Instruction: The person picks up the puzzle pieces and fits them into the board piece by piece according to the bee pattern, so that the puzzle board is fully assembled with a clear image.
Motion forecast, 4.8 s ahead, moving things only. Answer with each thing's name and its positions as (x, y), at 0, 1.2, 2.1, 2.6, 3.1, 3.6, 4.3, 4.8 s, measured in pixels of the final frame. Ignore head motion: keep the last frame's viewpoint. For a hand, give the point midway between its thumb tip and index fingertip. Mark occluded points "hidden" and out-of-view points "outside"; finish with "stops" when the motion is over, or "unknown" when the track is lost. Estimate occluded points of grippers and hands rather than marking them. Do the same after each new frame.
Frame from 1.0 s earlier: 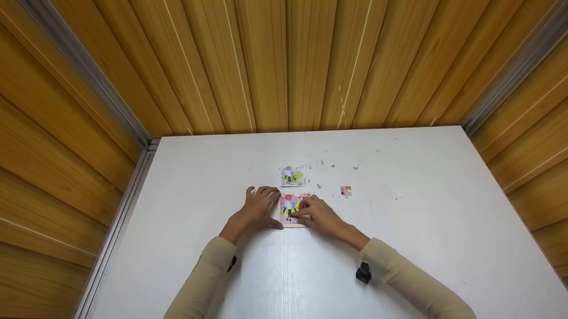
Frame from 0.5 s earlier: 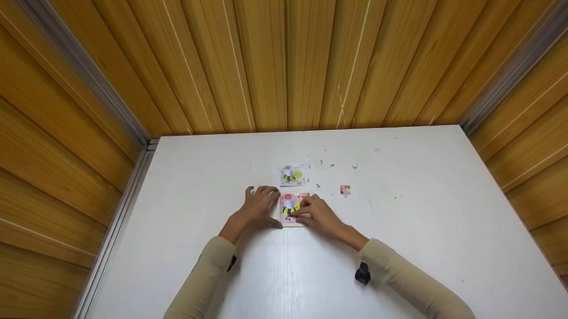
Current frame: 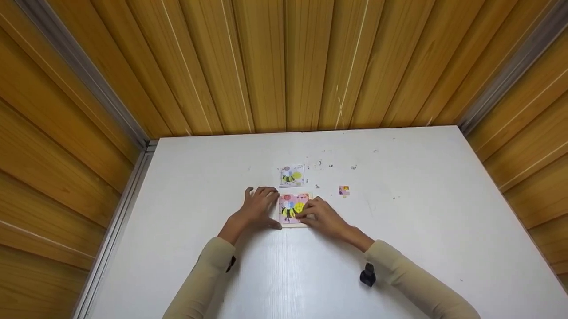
small pink and yellow puzzle piece: (343, 191) hidden (343, 195) (343, 196) (343, 196) (342, 199) (341, 202) (338, 203)
right hand: (303, 223) (327, 200) (348, 198) (349, 199) (348, 200) (345, 200) (345, 203) (341, 204)

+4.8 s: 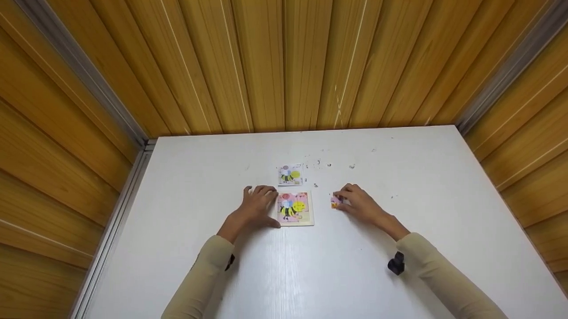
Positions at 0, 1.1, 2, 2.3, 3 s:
small pink and yellow puzzle piece: (336, 202) (310, 213) (304, 216) stops
right hand: (340, 203) (312, 214) (309, 217) stops

